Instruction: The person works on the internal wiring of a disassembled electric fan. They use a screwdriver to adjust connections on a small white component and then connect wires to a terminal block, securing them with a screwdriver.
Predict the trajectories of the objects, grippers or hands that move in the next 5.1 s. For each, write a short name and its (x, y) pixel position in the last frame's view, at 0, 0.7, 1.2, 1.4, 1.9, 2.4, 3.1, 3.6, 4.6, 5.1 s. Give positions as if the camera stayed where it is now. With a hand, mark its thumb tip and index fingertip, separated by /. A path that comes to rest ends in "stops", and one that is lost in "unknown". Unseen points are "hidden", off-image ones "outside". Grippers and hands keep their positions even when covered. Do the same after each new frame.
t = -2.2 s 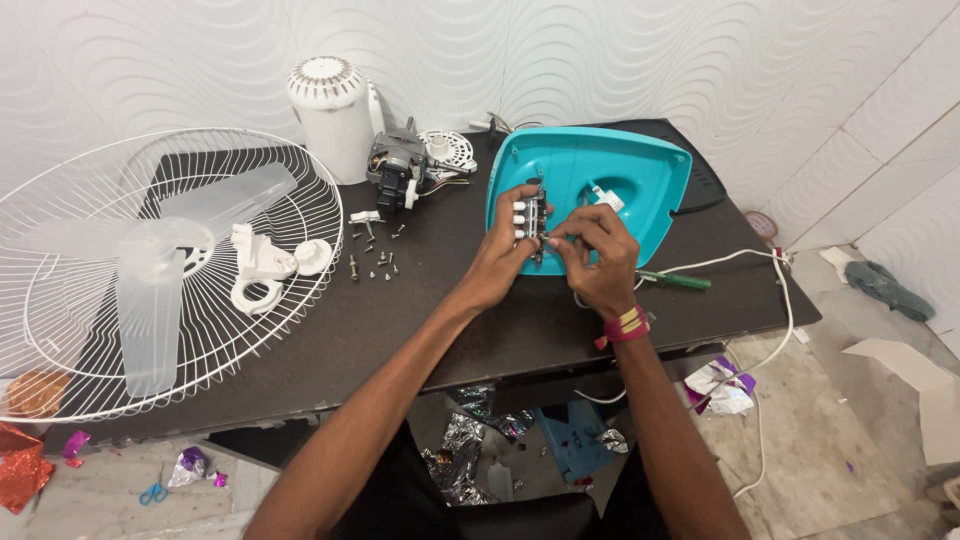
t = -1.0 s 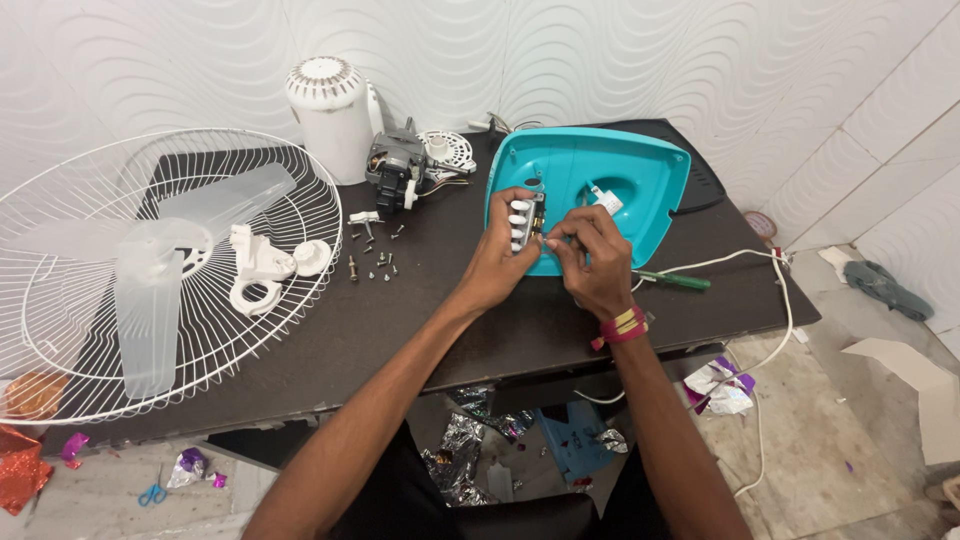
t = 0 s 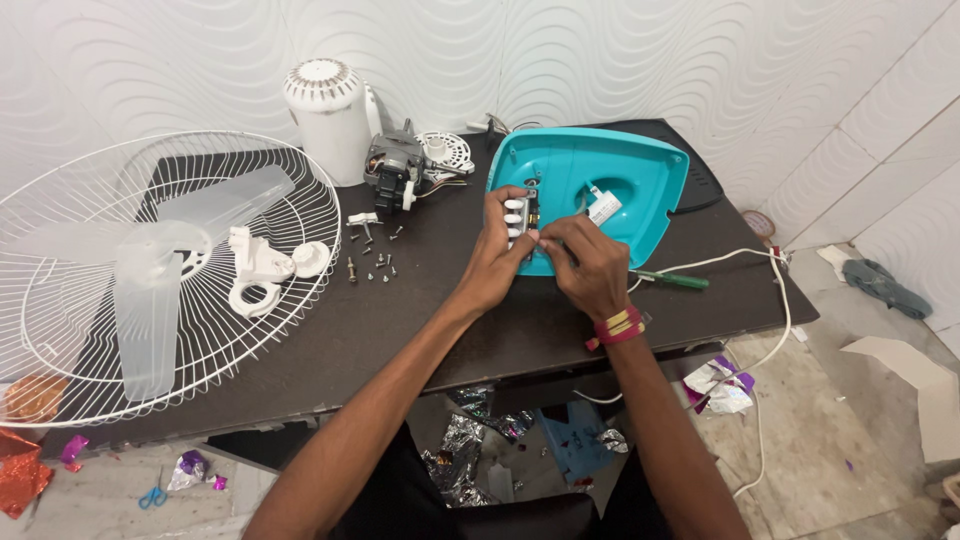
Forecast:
thin fan wires: (540, 237) (552, 233) (563, 232) (562, 231) (552, 226) (550, 227) (554, 228) stops
left hand: (533, 232)/(520, 195) (531, 231)/(522, 194) (533, 223)/(519, 185) (532, 224)/(518, 185) (521, 219)/(508, 183) (516, 218)/(506, 182) (518, 222)/(509, 186) (540, 232)/(538, 197) (546, 234)/(542, 193) (548, 237)/(551, 200)
right hand: (544, 236)/(547, 234) (560, 234)/(561, 222) (590, 233)/(591, 206) (580, 243)/(579, 234) (533, 253)/(539, 235) (542, 273)/(548, 267) (559, 242)/(562, 237) (566, 229)/(570, 216) (562, 234)/(562, 219) (561, 235)/(563, 222)

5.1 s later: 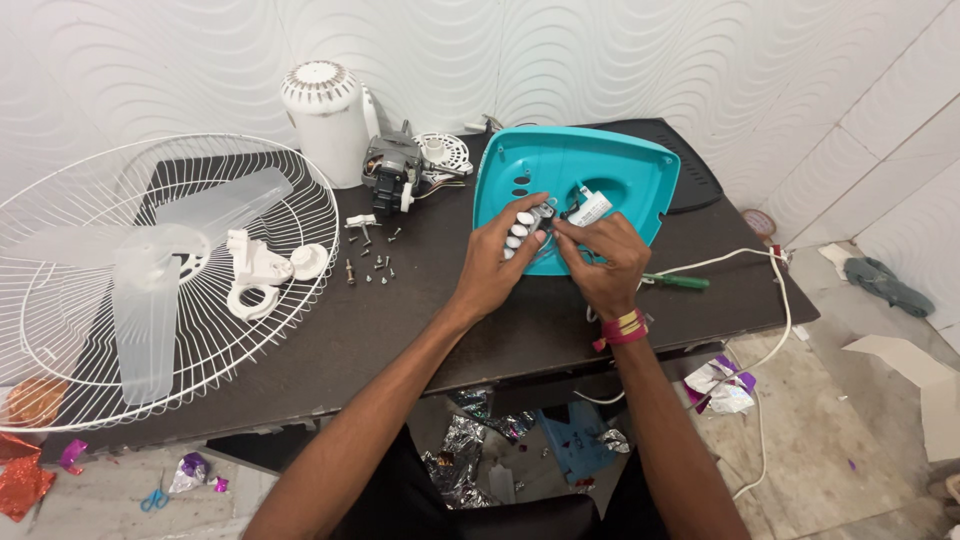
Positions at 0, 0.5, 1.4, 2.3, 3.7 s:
left hand: (544, 235)/(546, 197) (542, 233)/(536, 203) (538, 227)/(542, 211) (537, 232)/(547, 210) (536, 251)/(524, 206)

